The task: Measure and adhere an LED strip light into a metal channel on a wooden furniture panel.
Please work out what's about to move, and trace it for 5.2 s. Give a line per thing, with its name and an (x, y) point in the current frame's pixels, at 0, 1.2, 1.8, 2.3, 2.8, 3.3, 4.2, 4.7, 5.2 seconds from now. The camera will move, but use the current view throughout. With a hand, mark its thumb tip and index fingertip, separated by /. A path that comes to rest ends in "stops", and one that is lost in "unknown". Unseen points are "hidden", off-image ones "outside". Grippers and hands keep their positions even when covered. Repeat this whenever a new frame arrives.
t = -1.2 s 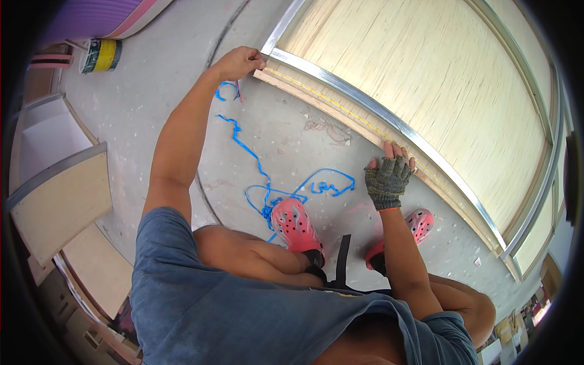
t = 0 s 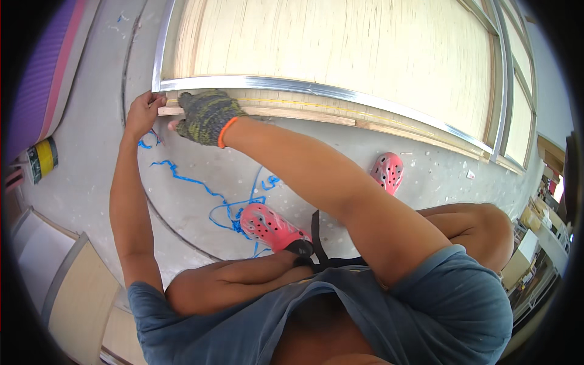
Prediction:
yellow LED strip light: (297, 103) (334, 113) (246, 107) (295, 104) (326, 117) (338, 117) (445, 145) (451, 139) (452, 145)
left hand: (162, 98)/(162, 99) (148, 109)/(149, 107) (121, 117)/(112, 101) (172, 118)/(166, 100) (242, 107)/(207, 105) (351, 113)/(318, 107) (473, 161)/(466, 155) (476, 148)/(472, 148) (474, 155)/(470, 153)
right hand: (174, 129)/(188, 106) (403, 142)/(416, 128) (259, 149)/(257, 115) (183, 125)/(195, 107) (337, 137)/(343, 118) (462, 274)/(465, 244) (516, 209)/(513, 199) stops

